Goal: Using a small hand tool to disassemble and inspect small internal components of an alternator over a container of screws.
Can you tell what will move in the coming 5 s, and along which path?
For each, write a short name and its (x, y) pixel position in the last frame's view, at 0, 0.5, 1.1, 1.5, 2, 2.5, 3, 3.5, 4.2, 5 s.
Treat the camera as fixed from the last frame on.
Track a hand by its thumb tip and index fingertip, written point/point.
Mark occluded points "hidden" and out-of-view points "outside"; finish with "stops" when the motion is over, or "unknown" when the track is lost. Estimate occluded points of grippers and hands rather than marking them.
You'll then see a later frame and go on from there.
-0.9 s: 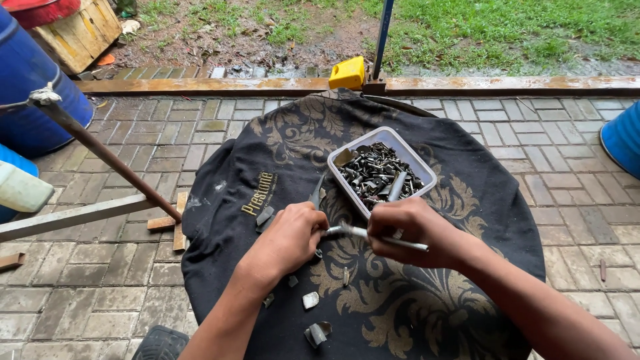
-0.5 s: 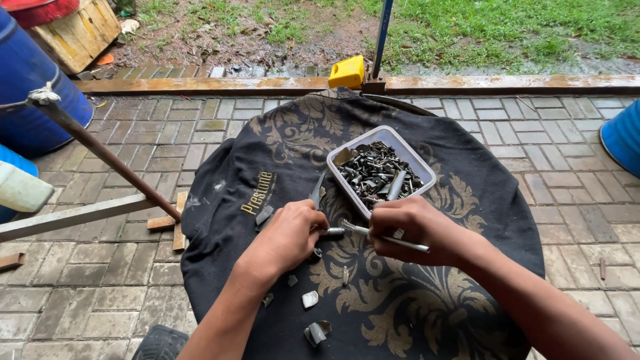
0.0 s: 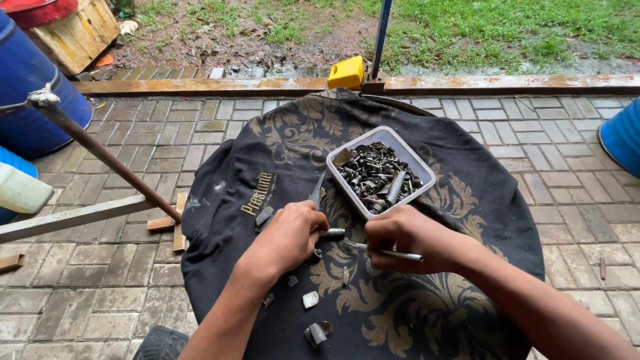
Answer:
small white-handled brush: (385, 252) (384, 237) (384, 235) (384, 240) (380, 237) (377, 242) (379, 245) (378, 249) (378, 243) (377, 241)
left hand: (318, 230)/(326, 235) (319, 230)/(328, 236) (318, 229)/(326, 236) (322, 230)/(329, 228) (324, 232)/(326, 234) (324, 234)/(326, 235) (325, 237)/(327, 237) (324, 243)/(325, 238) (324, 237)/(326, 238) (323, 237)/(329, 237)
right hand: (367, 255)/(382, 255) (368, 240)/(379, 243) (365, 240)/(379, 241) (368, 245)/(382, 247) (364, 238)/(375, 243) (364, 244)/(373, 247) (364, 248)/(377, 251) (360, 252)/(375, 254) (364, 245)/(377, 248) (366, 243)/(376, 246)

